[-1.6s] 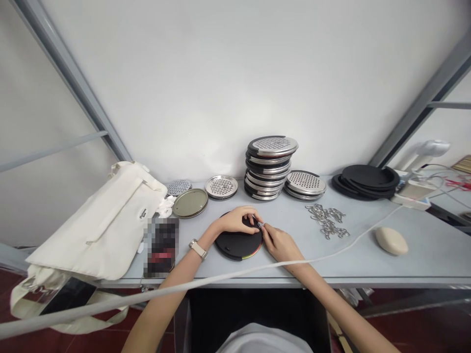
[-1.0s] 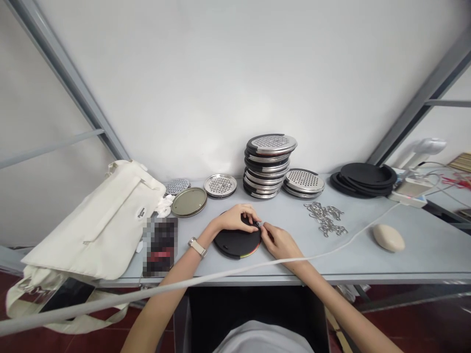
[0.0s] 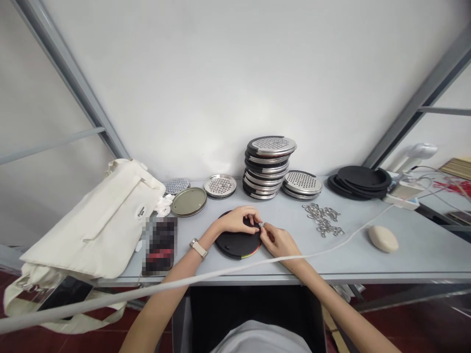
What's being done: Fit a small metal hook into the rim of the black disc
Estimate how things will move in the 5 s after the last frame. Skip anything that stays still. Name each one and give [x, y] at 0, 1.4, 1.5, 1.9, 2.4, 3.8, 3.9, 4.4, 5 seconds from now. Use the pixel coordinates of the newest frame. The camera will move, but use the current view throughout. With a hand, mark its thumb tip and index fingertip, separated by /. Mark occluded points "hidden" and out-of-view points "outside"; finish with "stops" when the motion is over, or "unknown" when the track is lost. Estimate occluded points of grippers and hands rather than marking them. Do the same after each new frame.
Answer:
left hand: [255, 231]/[260, 225] [255, 230]/[264, 223] [256, 229]/[263, 224] [256, 231]/[265, 224] [258, 232]/[265, 225] [254, 236]/[257, 223] [251, 251]/[257, 227] [248, 265]/[254, 235] [248, 269]/[254, 239]
right hand: [262, 231]/[265, 239] [263, 230]/[261, 235] [263, 230]/[260, 234] [263, 229]/[262, 239] [263, 229]/[262, 239] [263, 229]/[263, 231] [264, 228]/[261, 224] [262, 232]/[258, 229] [267, 243]/[259, 233]

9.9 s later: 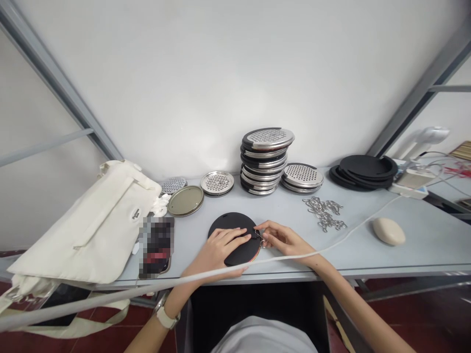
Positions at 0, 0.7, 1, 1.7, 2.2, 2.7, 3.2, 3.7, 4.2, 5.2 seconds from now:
small metal hook: [261, 237] [261, 237] [260, 235] [260, 234] [259, 229] [259, 228] [258, 221] [260, 220] [265, 217] [262, 220]
right hand: [267, 236]/[257, 230] [266, 238]/[256, 229] [266, 238]/[256, 230] [265, 234]/[262, 234] [263, 232]/[260, 228] [262, 234]/[258, 228] [264, 223]/[259, 222] [265, 221]/[262, 221] [268, 219]/[266, 220] [266, 223]/[257, 217]

